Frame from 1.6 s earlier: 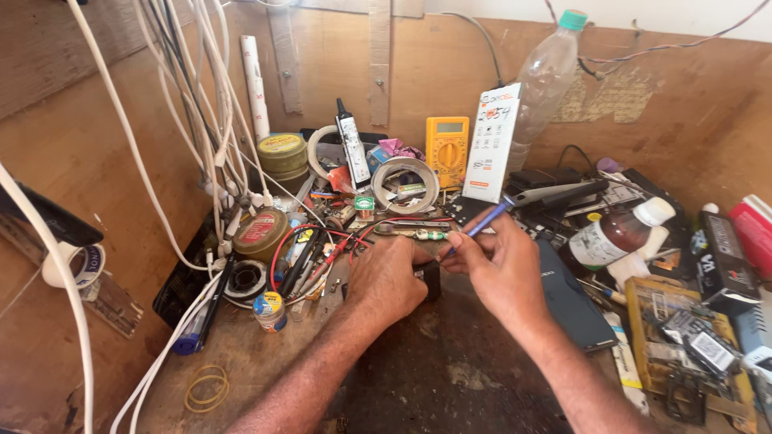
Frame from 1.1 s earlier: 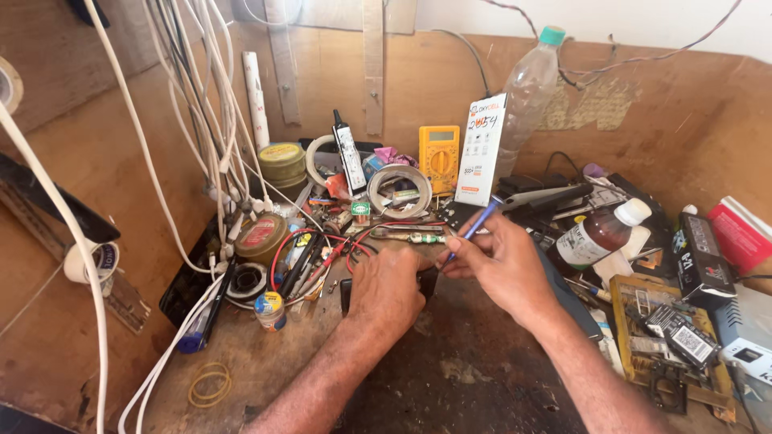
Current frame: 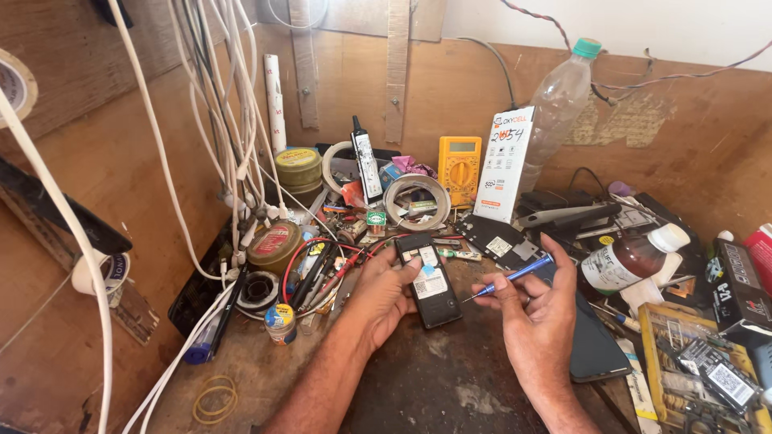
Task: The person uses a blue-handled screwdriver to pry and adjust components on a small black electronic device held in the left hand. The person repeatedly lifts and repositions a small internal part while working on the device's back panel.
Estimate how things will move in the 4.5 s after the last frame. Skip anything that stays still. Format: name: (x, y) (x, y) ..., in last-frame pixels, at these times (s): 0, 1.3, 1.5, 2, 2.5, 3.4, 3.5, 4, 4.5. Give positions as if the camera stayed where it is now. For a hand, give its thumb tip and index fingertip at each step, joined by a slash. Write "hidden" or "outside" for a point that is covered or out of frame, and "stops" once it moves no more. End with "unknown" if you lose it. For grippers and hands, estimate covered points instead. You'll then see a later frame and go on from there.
small black phone: (428, 280) (440, 296) (440, 296) (437, 297) (436, 297) (437, 303) stops
blue-handled screwdriver: (509, 277) (488, 256) (482, 257) (481, 253) (478, 250) (477, 261) (477, 262) (489, 263) (484, 264)
left hand: (418, 259)/(426, 248) (442, 293)/(443, 261) (442, 292)/(441, 264) (439, 294)/(439, 277) (437, 293)/(440, 269) (438, 300)/(439, 280) stops
right hand: (501, 279)/(542, 237) (478, 256)/(511, 217) (474, 258)/(502, 219) (469, 254)/(492, 213) (475, 249)/(490, 205) (474, 265)/(493, 219) (475, 266)/(492, 219) (480, 270)/(513, 225) (475, 268)/(507, 226)

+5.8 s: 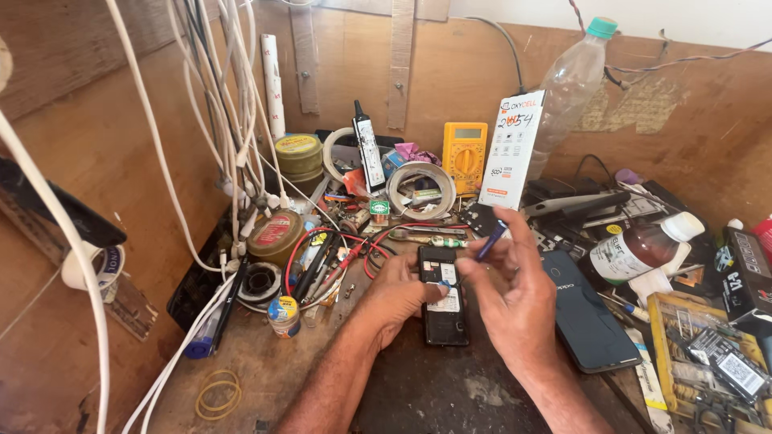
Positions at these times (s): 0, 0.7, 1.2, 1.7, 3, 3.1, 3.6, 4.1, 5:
small black phone: (443, 295) (444, 297) (441, 295) (438, 294) (405, 278) (407, 278) (418, 285) (424, 300) (437, 324)
blue-handled screwdriver: (485, 248) (486, 252) (483, 250) (520, 247) (483, 289) (475, 292) (496, 285) (480, 283) (501, 239)
left hand: (444, 293)/(446, 265) (443, 293)/(441, 265) (443, 291)/(444, 267) (439, 291)/(444, 271) (413, 267)/(415, 257) (417, 267)/(416, 255) (424, 273)/(424, 260) (430, 282)/(430, 258) (450, 300)/(458, 280)
right hand: (466, 267)/(498, 212) (486, 256)/(499, 211) (475, 247)/(497, 204) (515, 254)/(555, 208) (460, 298)/(469, 293) (450, 306)/(467, 296) (472, 285)/(488, 279) (477, 291)/(500, 260) (499, 233)/(513, 215)

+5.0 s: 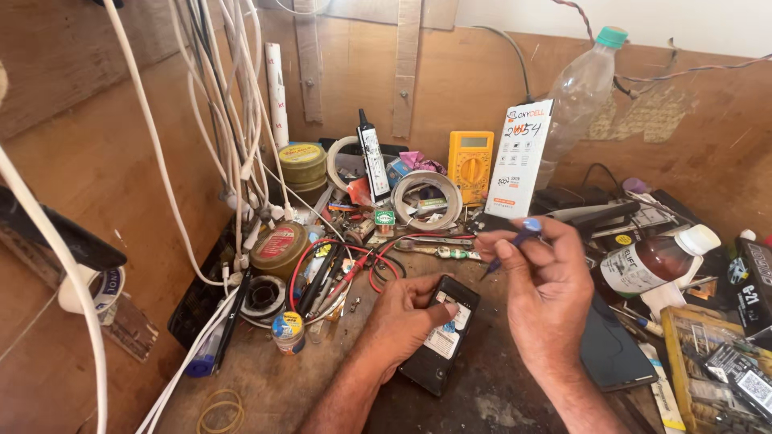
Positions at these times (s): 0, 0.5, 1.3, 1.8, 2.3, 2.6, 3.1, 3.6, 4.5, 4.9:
blue-handled screwdriver: (508, 250) (495, 254) (489, 256) (493, 247) (486, 251) (490, 255) (493, 257) (487, 256) (490, 257) (479, 254)
right hand: (506, 244)/(520, 226) (492, 254)/(518, 227) (487, 253)/(520, 222) (487, 242)/(520, 212) (478, 247)/(514, 216) (484, 252)/(519, 216) (488, 257)/(522, 221) (480, 254)/(519, 219) (482, 254)/(521, 219) (468, 253)/(504, 215)

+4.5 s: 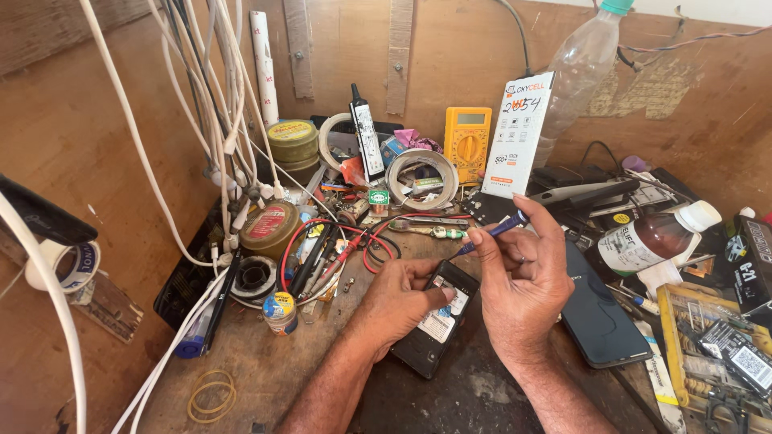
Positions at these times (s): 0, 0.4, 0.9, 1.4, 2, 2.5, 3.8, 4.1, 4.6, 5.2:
small black phone: (438, 318) (436, 318) (436, 317) (437, 316) (429, 309) (445, 260) stops
blue-handled screwdriver: (486, 236) (476, 233) (469, 228) (473, 225) (519, 246) (512, 246) (514, 249) (513, 239) (504, 227) (520, 248)
left hand: (453, 297)/(459, 275) (451, 297)/(458, 276) (449, 297)/(456, 281) (452, 296)/(458, 278) (447, 282)/(455, 261) (423, 280)/(443, 264) (434, 266)/(447, 247) (431, 264)/(448, 251) (433, 273)/(455, 257) (439, 260)/(454, 245)
right hand: (479, 233)/(518, 197) (464, 233)/(501, 194) (465, 227)/(484, 181) (472, 226)/(492, 174) (514, 252)/(552, 206) (493, 260)/(508, 246) (483, 248)/(481, 244) (483, 243)/(482, 240) (481, 236)/(480, 236) (488, 245)/(488, 247)

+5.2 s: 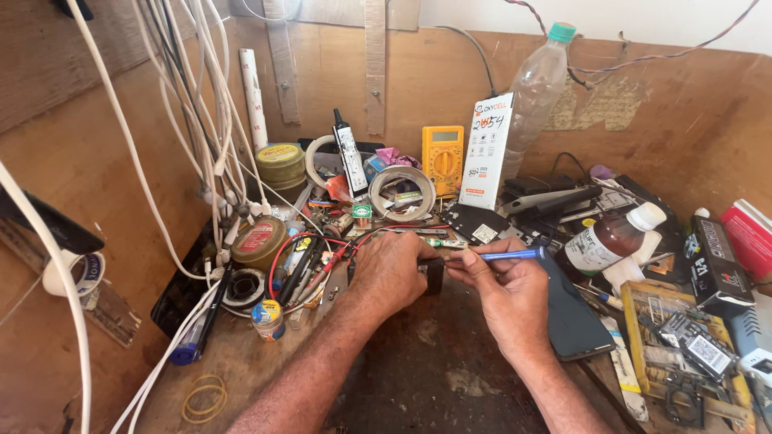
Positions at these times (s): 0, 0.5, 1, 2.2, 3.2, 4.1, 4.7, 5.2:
small black phone: (429, 276) (429, 277) (433, 277) (429, 272) (431, 275) (419, 259) (427, 258) (427, 257)
blue-handled screwdriver: (499, 256) (497, 262) (496, 264) (513, 245) (490, 267) (516, 261) (476, 268) (469, 268)
left hand: (425, 271)/(439, 256) (424, 275)/(438, 256) (426, 274)/(437, 261) (420, 276)/(436, 254) (426, 260)/(427, 237) (425, 268)/(429, 241) (431, 267)/(435, 240) (431, 265)/(436, 240)
right hand: (469, 254)/(470, 256) (465, 257)/(466, 258) (463, 262)/(464, 263) (485, 248)/(484, 248) (478, 273)/(467, 281) (509, 259)/(505, 249) (472, 269)/(495, 228) (463, 271)/(486, 229)

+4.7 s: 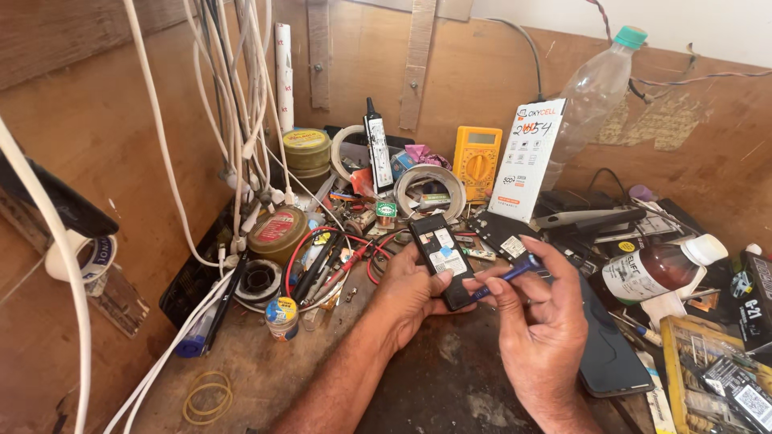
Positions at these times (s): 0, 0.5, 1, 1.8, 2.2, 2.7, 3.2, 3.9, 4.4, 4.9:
blue-handled screwdriver: (501, 280) (493, 279) (490, 279) (492, 279) (491, 275) (490, 275) (512, 276) (526, 275) (516, 273) (521, 276)
left hand: (448, 271)/(453, 243) (448, 270)/(455, 244) (445, 269)/(452, 243) (447, 270)/(453, 245) (447, 270)/(452, 244) (449, 270)/(458, 248) (453, 272)/(463, 261) stops
right hand: (495, 281)/(525, 240) (486, 281)/(517, 240) (476, 291)/(503, 241) (497, 281)/(512, 240) (487, 277)/(507, 234) (483, 271)/(500, 237) (507, 278)/(542, 225) (523, 276)/(556, 240) (492, 279)/(528, 236) (497, 286)/(537, 240)

